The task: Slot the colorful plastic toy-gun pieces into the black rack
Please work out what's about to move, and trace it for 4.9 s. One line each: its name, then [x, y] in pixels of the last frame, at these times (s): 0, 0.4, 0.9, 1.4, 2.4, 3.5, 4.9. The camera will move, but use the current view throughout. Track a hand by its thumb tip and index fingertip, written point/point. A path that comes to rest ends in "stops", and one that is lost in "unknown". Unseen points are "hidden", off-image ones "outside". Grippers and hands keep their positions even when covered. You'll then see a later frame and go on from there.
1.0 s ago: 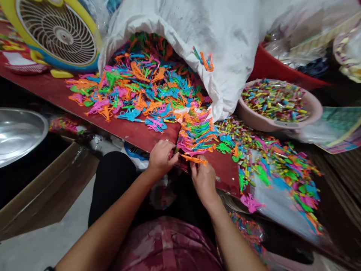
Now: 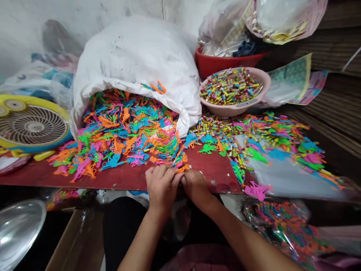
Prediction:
black rack with toy guns: [168, 154] [168, 153] [168, 145] [167, 147] hidden [194, 153] [194, 153]
orange toy gun: [182, 169] [178, 167] [182, 158] [180, 159] [218, 149] stops
blue and pink toy guns: hidden hidden hidden hidden [273, 151] [246, 171] [246, 189]
left hand: [181, 170]/[178, 170] [178, 178]/[171, 167] [180, 148]/[183, 143] [180, 153]/[183, 145] unknown
right hand: [182, 172]/[180, 174] [184, 173]/[181, 170] [186, 158]/[177, 150] [186, 163]/[176, 150] [279, 150]/[274, 148] [257, 187]/[261, 192] [236, 198]/[232, 196]

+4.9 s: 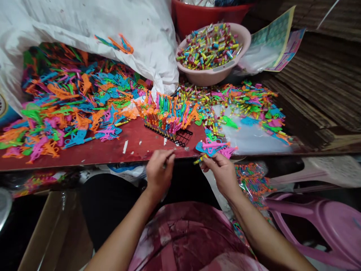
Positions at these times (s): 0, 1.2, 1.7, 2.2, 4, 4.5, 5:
blue and pink toy guns: [213, 149] [217, 131] [201, 129] [195, 129] [190, 130] [190, 127] [190, 125]
left hand: [173, 156]/[174, 152] [157, 142]/[145, 132] [158, 141]/[145, 133] [158, 141]/[145, 132] [186, 128]/[189, 120] [184, 130]/[189, 120] [196, 126]/[188, 125]
right hand: [203, 158]/[202, 158] [204, 139]/[209, 143] [192, 137]/[197, 141] [190, 137]/[196, 145] [187, 138]/[189, 139] unknown

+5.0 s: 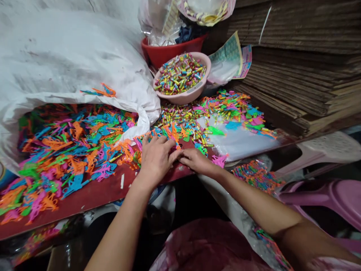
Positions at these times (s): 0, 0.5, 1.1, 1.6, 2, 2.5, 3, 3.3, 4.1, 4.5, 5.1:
black rack with toy guns: [157, 149] [158, 150] [152, 154] [153, 152] [159, 158] [150, 154] [132, 162] [133, 162] [129, 164] [128, 165] [138, 169]
blue and pink toy guns: [178, 146] [179, 148] [178, 149] [177, 150] [175, 148] [164, 144] [144, 156] [143, 156] [141, 154] [141, 155] hidden
blue, pink and orange toy guns: hidden hidden hidden hidden hidden [237, 123] [221, 111] [187, 143] [180, 178] [166, 148] [169, 152]
left hand: [181, 150]/[175, 149] [183, 150]/[174, 150] [172, 151]/[172, 146] [170, 152]/[170, 146] [184, 180]/[182, 169] [174, 172]/[171, 163] [149, 179]/[147, 176] [144, 182]/[144, 180] [177, 193]/[185, 191] [152, 174]/[127, 176] [142, 182]/[135, 170]
right hand: [179, 159]/[176, 161] [177, 159]/[178, 160] [178, 158]/[180, 161] [175, 161]/[174, 157] [225, 139]/[220, 137] [236, 113]/[235, 109] [229, 113]/[227, 113] [194, 138]/[198, 140] [178, 189]/[171, 186] [167, 153]/[164, 152] [167, 162]/[167, 160]

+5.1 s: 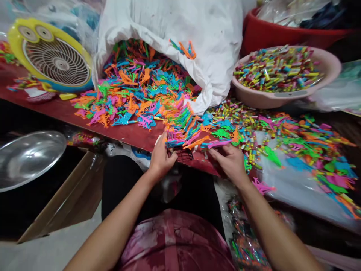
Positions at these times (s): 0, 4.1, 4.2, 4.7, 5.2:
black rack with toy guns: [183, 139] [214, 117] [216, 119] [217, 120] [219, 118]
blue, pink and orange toy guns: [217, 143] hidden [209, 131] [220, 124] [221, 123]
left hand: [174, 152]/[174, 138] [217, 121]/[228, 119] [217, 122]/[228, 118] [213, 123]/[225, 114] [218, 120]/[226, 114]

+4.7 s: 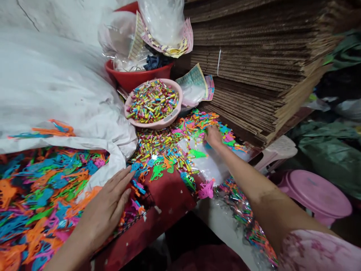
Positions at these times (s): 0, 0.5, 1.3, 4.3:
black rack with toy guns: [120, 213] [118, 215] [115, 215] [120, 223]
green toy gun: hidden [187, 175] [159, 176] hidden
left hand: [130, 194]/[136, 173] [130, 191]/[137, 173] [129, 191]/[136, 174] [145, 215]/[151, 194]
right hand: [206, 133]/[207, 130] [184, 164]/[180, 164] [166, 177]/[172, 183] unknown

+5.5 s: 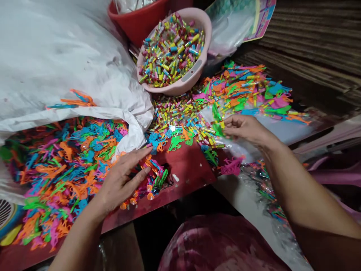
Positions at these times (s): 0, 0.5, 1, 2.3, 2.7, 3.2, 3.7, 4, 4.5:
black rack with toy guns: [146, 184] [145, 181] [145, 179] [146, 175] [146, 177] [146, 177] [144, 184] stops
green toy gun: [218, 122] [162, 152] [159, 140] hidden [162, 162] stops
left hand: [149, 170]/[153, 151] [149, 169]/[154, 152] [148, 168]/[155, 153] [148, 166]/[155, 153] [148, 167]/[153, 152] [147, 165]/[162, 149] [147, 169]/[160, 155] stops
right hand: [223, 131]/[223, 129] [172, 154]/[169, 156] [162, 151]/[160, 150] unknown

